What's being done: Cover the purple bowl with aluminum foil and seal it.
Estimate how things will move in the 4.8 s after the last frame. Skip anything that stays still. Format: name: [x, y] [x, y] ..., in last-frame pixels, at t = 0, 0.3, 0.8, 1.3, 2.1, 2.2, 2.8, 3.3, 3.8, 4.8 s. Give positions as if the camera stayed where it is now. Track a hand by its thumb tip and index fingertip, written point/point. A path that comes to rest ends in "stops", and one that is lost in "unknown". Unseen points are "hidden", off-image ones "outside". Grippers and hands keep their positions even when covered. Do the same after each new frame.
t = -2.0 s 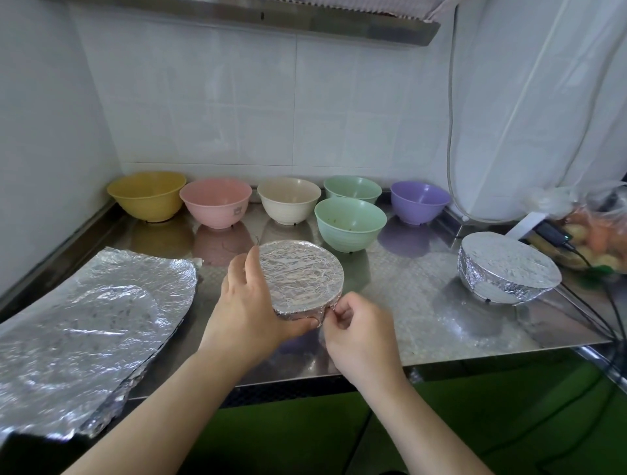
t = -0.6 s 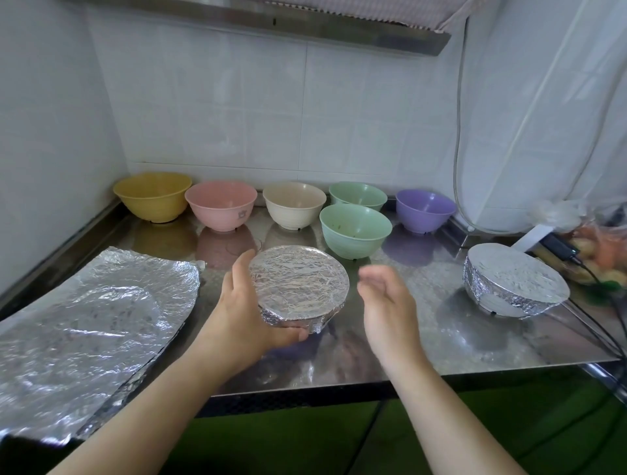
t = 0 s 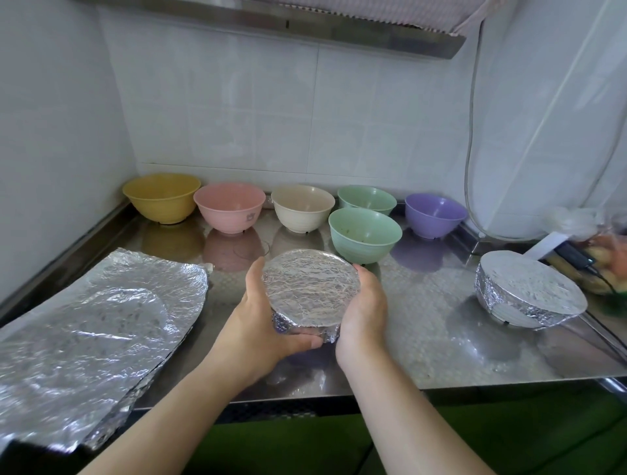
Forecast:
left hand: [321, 345]/[265, 256] [285, 342]/[261, 268] [265, 276]/[269, 267] [276, 282]/[269, 272] [268, 279]/[280, 277] [269, 279]/[278, 279] [266, 275]/[284, 279] [263, 275]/[267, 266] [261, 280]/[273, 271] [266, 268]/[271, 265]
right hand: [352, 269]/[337, 263] [373, 269]/[361, 271] [352, 273]/[341, 266] [352, 268]/[341, 262] [372, 274]/[344, 269] [370, 275]/[345, 271] [356, 272]/[337, 274] [359, 258]/[332, 266] stops

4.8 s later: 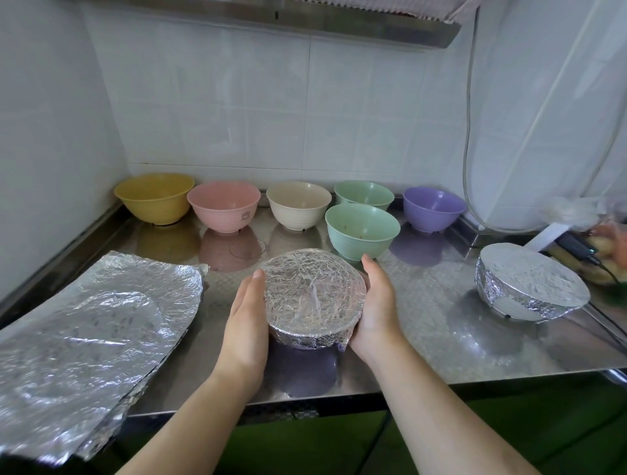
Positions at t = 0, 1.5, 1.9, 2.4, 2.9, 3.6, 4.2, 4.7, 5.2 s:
foil-covered purple bowl: [312, 298] [313, 302] [315, 300] [314, 303] [313, 301] [314, 299] [312, 301] [313, 297] [329, 299]
left hand: [260, 268]/[266, 264] [286, 268]/[265, 257] [344, 332]/[266, 256] [338, 357]/[265, 256] [339, 359]/[266, 260] [342, 353]/[266, 261] [286, 290]/[248, 264] [267, 276]/[273, 260] [285, 277]/[289, 269]
right hand: [361, 256]/[327, 263] [385, 261]/[354, 260] [374, 281]/[341, 272] [367, 287]/[356, 286] [352, 335]/[355, 328] [347, 334]/[344, 337] [384, 295]/[383, 284] [361, 285]/[341, 276] [380, 279]/[358, 275]

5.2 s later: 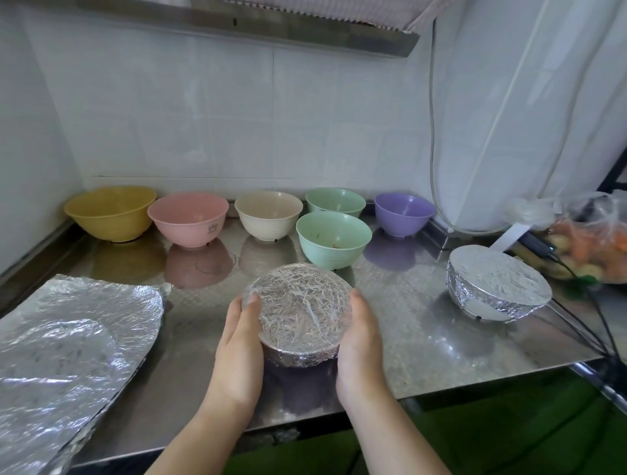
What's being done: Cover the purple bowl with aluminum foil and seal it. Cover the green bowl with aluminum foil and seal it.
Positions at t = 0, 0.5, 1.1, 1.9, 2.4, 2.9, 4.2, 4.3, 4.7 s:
foil-covered purple bowl: [300, 313] [349, 313] [405, 271] [403, 254] stops
green bowl with chopped carrot: [333, 239] [333, 239] [333, 239] [333, 239] [327, 231] [283, 259] [248, 319] stops
aluminum foil sheet: [64, 362] [64, 362] [64, 362] [64, 362] [64, 362] [64, 362] [64, 362] [64, 362] outside
left hand: [251, 294]/[257, 284] [316, 304]/[317, 303] [393, 291]/[375, 272] [369, 270]/[361, 264] [311, 238]/[309, 230] [266, 276]/[263, 260] [90, 385]/[109, 361] [81, 398]/[96, 353] [95, 419]/[94, 378]
right hand: [352, 289]/[330, 286] [404, 302]/[379, 305] [429, 283]/[430, 266] [403, 284]/[395, 291] [333, 246]/[332, 242] [301, 280]/[299, 272] [128, 379]/[113, 364] [103, 386]/[85, 364] [98, 380]/[121, 321]

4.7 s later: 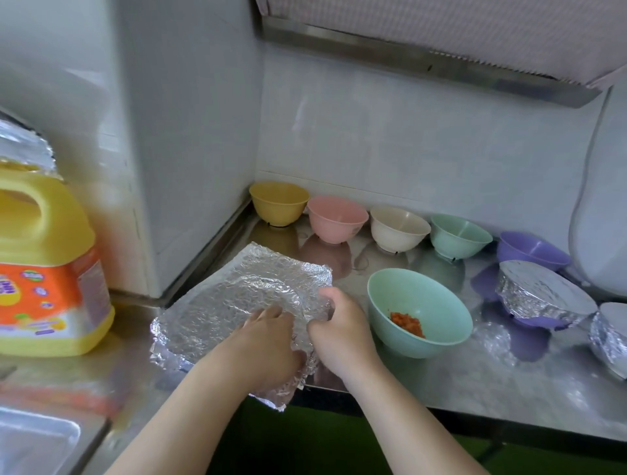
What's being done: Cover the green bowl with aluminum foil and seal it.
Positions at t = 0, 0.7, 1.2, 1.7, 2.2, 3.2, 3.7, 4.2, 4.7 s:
aluminum foil sheet: [245, 309] [246, 310] [281, 290] [373, 307] [407, 313] [414, 313] [406, 319] [403, 327] [405, 331]
left hand: [303, 354]/[291, 325] [302, 346]/[290, 313] [290, 290]/[287, 279] [322, 265]/[314, 284] [355, 273]/[346, 304] [424, 298]/[413, 264] [420, 291]/[397, 265] [407, 285]/[392, 279] [428, 300]/[411, 264]
right hand: [313, 325]/[318, 287] [315, 299]/[318, 294] [334, 263]/[334, 273] [440, 262]/[432, 287] [475, 287]/[494, 313] [433, 269]/[421, 270] [419, 280]/[411, 261] [424, 278]/[437, 273] [423, 283]/[422, 278]

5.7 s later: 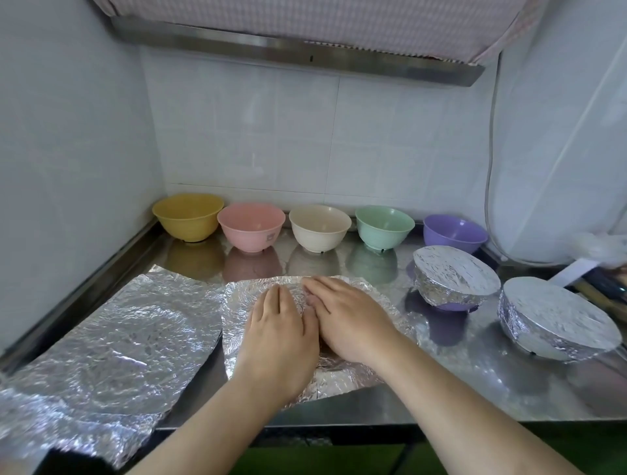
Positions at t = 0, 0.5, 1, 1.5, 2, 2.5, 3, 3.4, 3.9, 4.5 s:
left hand: [299, 321]/[294, 312] [323, 326]/[279, 286] [320, 328]/[281, 286] [297, 339]/[286, 329] [317, 294]/[316, 290] [318, 309]/[300, 281] [306, 322]/[287, 293] [312, 320]/[287, 289] [311, 297]/[304, 300] [312, 306]/[300, 282]
right hand: [313, 292]/[304, 284] [327, 293]/[326, 274] [333, 324]/[337, 286] [312, 294]/[302, 277] [338, 298]/[331, 289] [337, 298]/[339, 279] [335, 303]/[348, 272] [345, 306]/[352, 291] [331, 299]/[327, 303] [327, 290]/[316, 286]

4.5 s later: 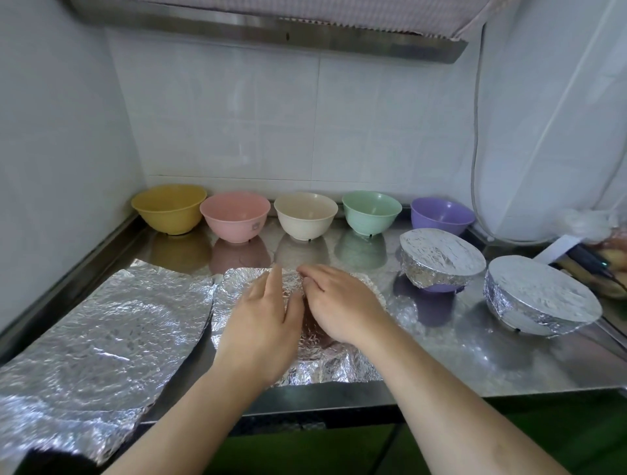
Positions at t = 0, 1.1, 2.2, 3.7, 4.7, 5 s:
left hand: [295, 293]/[284, 269] [333, 377]/[269, 267] [299, 301]/[295, 283] [302, 291]/[292, 284] [354, 336]/[279, 275] [356, 369]/[278, 277]
right hand: [311, 276]/[301, 273] [314, 358]/[342, 275] [309, 279]/[296, 260] [355, 288]/[340, 273] [357, 285]/[343, 273] [363, 292]/[342, 282]

